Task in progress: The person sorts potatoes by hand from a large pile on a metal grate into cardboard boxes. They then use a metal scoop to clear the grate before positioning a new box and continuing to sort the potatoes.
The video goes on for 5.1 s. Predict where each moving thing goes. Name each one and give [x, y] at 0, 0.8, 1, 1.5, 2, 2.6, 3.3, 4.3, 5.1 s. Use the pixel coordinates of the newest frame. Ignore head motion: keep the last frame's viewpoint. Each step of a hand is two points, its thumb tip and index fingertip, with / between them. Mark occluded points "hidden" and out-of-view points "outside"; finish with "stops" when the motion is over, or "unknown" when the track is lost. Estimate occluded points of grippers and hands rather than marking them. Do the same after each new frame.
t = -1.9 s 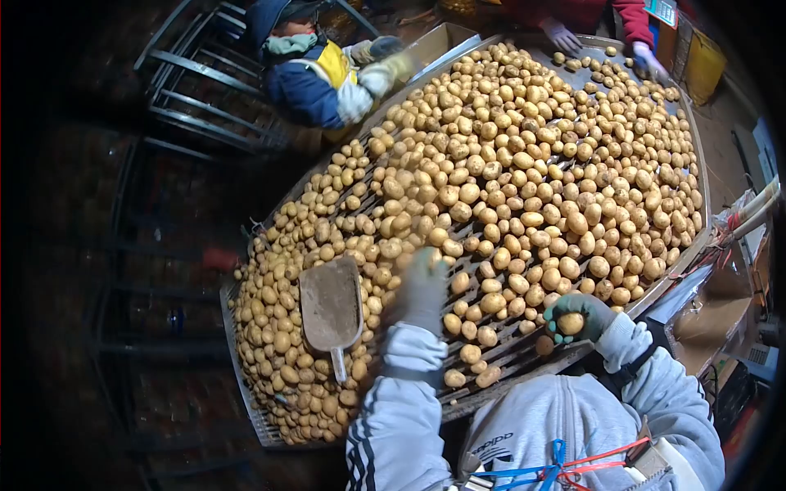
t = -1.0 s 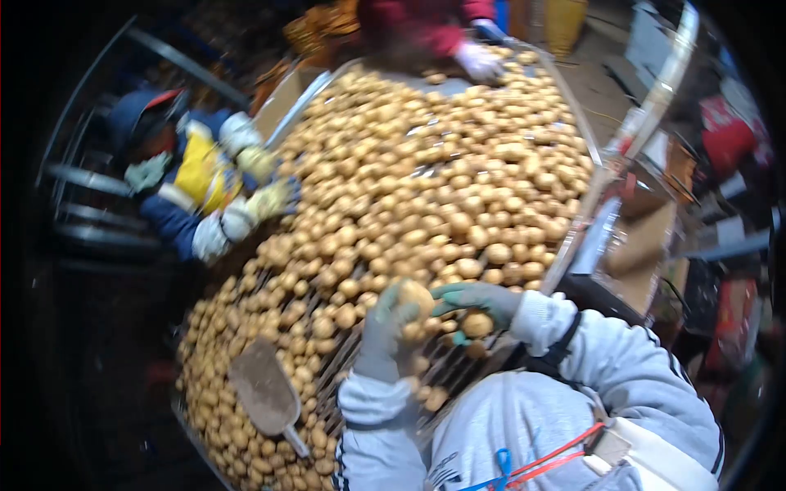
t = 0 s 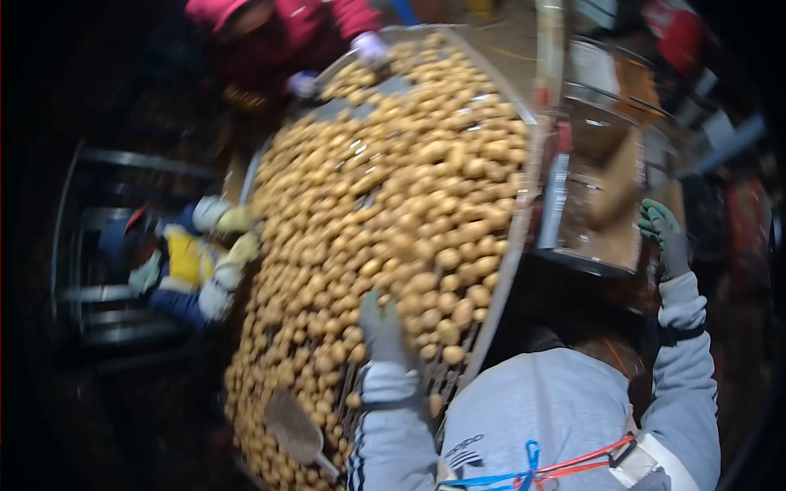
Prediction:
yellow potato: hidden hidden hidden [315, 305] [361, 279] [541, 319] [667, 264] hidden hidden
handful of potatoes: hidden hidden hidden hidden [284, 318] [487, 259] hidden hidden hidden
left hand: [395, 305]/[381, 293] [304, 308]/[291, 299] [303, 295]/[297, 289] [262, 335]/[261, 330] [284, 315]/[279, 298] [485, 254]/[496, 239] [448, 268]/[445, 254] [349, 341]/[328, 337] [333, 297]/[319, 287]
right hand: [651, 216]/[645, 208] [368, 290]/[373, 286] [327, 289]/[333, 280] [307, 303]/[312, 301] [352, 275]/[348, 281] [522, 296]/[515, 315] [683, 251]/[680, 247] [423, 209]/[417, 188] [344, 281]/[344, 276]

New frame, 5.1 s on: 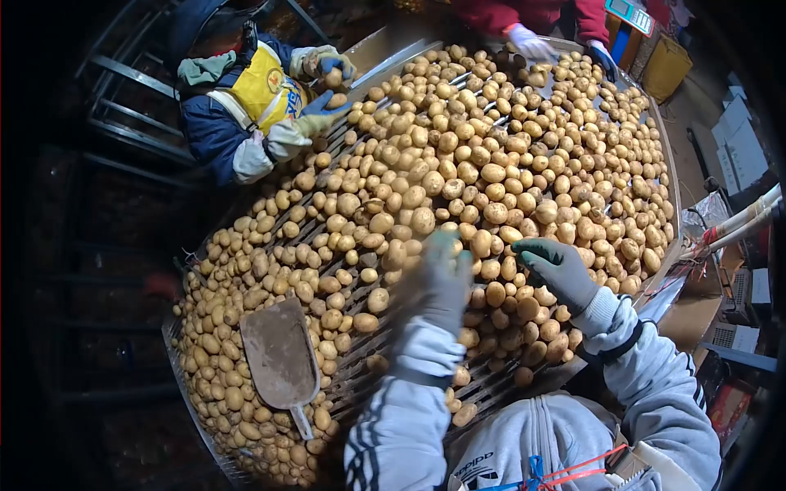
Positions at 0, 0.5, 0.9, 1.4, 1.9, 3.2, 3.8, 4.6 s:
yellow potato: hidden hidden hidden hidden [500, 214] [622, 356] hidden hidden
left hand: [463, 252]/[453, 230] [474, 278]/[466, 258] [400, 223]/[386, 208] [351, 259]/[351, 252] [423, 233]/[414, 218] [626, 326]/[628, 330] [578, 284]/[575, 275] [435, 307]/[445, 299]
right hand: [527, 257]/[519, 247] [435, 189]/[432, 177] [426, 190]/[424, 182] [408, 218]/[412, 201] [488, 204]/[486, 211] [627, 331]/[617, 324] [681, 325]/[676, 315] [488, 226]/[487, 200]

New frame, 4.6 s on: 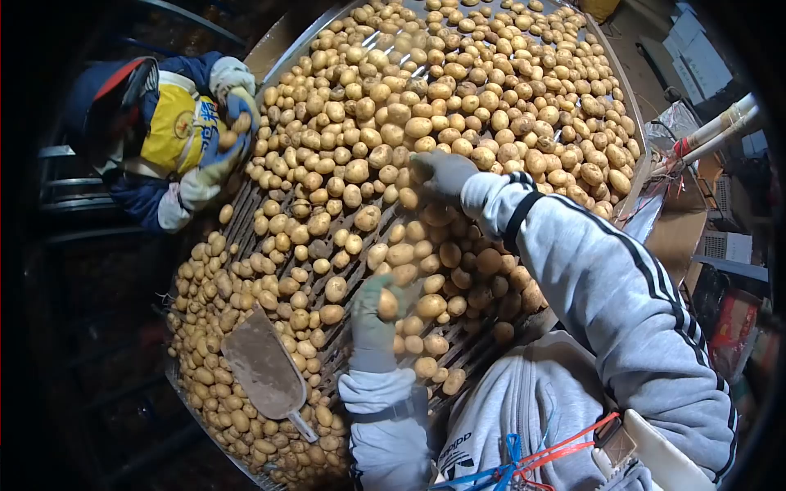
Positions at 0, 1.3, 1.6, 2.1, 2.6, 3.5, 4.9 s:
left hand: [382, 287]/[392, 275] [599, 260]/[593, 249] [483, 251]/[471, 237] [491, 263]/[479, 240] [359, 283]/[353, 269] [323, 324]/[320, 320] [425, 324]/[424, 312]
right hand: [423, 186]/[416, 158] [603, 262]/[576, 269] [669, 238]/[660, 233] [545, 255]/[530, 256] [431, 285]/[424, 283] [398, 322]/[388, 306] [623, 236]/[606, 231]

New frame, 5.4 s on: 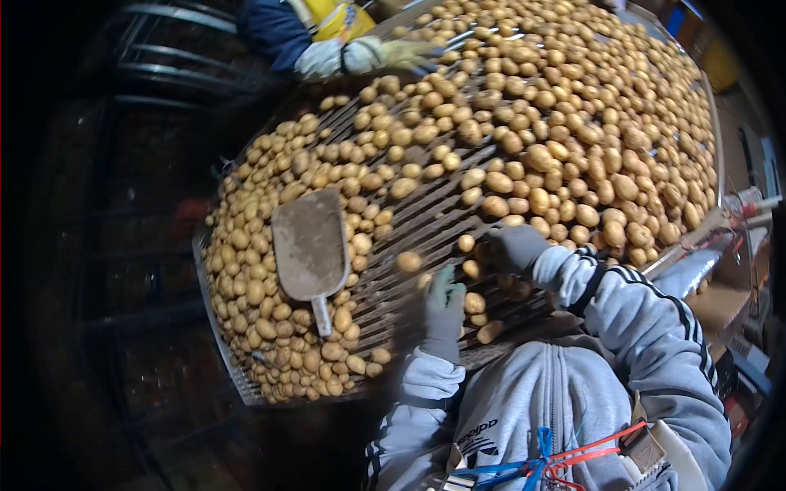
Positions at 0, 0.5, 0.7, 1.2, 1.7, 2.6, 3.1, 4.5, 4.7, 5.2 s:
metal scoop: [309, 247] [309, 247] [309, 247] [349, 250] [431, 293] [531, 207] [389, 311] [376, 360] [361, 372] [395, 349]
yellow potato: [484, 252] [512, 244] [522, 255] [579, 285] [590, 264] hidden hidden hidden hidden hidden
left hand: [457, 289]/[447, 270] [408, 264]/[392, 251] [368, 273]/[347, 253] [367, 304]/[360, 295] [431, 353]/[428, 342] [510, 289]/[514, 289] [367, 350]/[377, 336] [361, 409]/[371, 389] [343, 408]/[356, 389] [386, 407]/[394, 383]
right hand: [495, 262]/[488, 241] [502, 218]/[495, 232] [508, 236]/[500, 236] [563, 260]/[553, 261] [590, 235]/[569, 248] [527, 331]/[520, 313] [464, 368]/[455, 358] [393, 335]/[394, 325] [375, 347]/[375, 338] [417, 319]/[418, 316]

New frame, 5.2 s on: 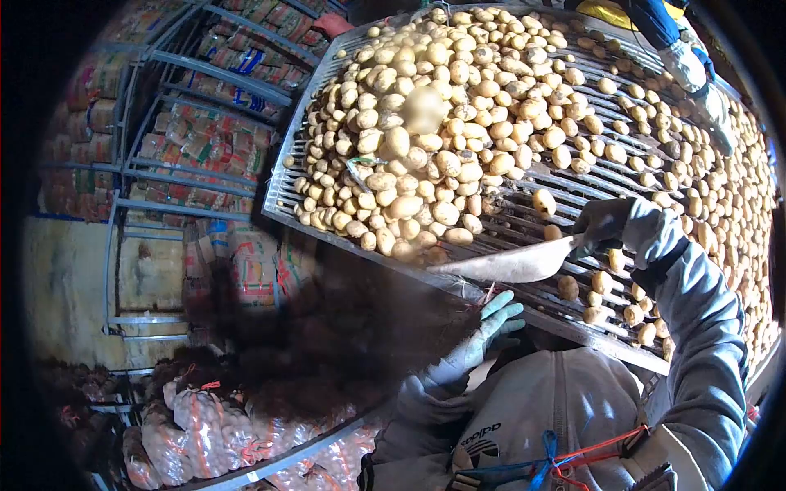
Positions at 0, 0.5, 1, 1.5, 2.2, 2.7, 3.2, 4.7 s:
metal scoop: [510, 263] [434, 262] [429, 259] [425, 239] [432, 183] [487, 150] [586, 166] [382, 248]
left hand: [497, 309]/[506, 293] [399, 272]/[415, 265] [426, 270]/[422, 259] [409, 254]/[410, 244] [421, 189]/[431, 182] [497, 132]/[496, 137] [592, 176]/[582, 167] [326, 252]/[333, 246]
right hand: [582, 254]/[576, 252] [490, 261]/[495, 259] [493, 281]/[496, 270] [478, 269]/[481, 261] [493, 227]/[497, 227] [528, 215]/[525, 214] [600, 252]/[603, 248] [444, 249]/[455, 248]

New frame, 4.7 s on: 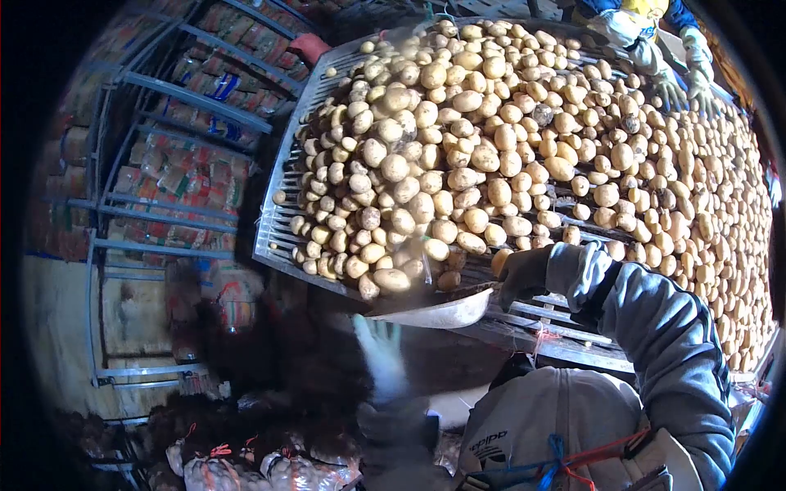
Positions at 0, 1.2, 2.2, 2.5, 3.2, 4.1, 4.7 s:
metal scoop: [430, 308] [496, 231] [546, 316] [534, 331] [459, 300] [408, 292] [481, 233]
left hand: [361, 319]/[362, 306] [491, 212]/[453, 207] [456, 245]/[423, 221] [414, 282]/[401, 265] [437, 330]/[434, 307] [413, 300]/[421, 287] [483, 230]/[492, 226]
right hand: [505, 304]/[514, 301] [550, 284]/[550, 283] [612, 347]/[609, 332] [601, 348]/[600, 337] [531, 314]/[533, 302] [470, 317]/[468, 307] [524, 286]/[526, 280]

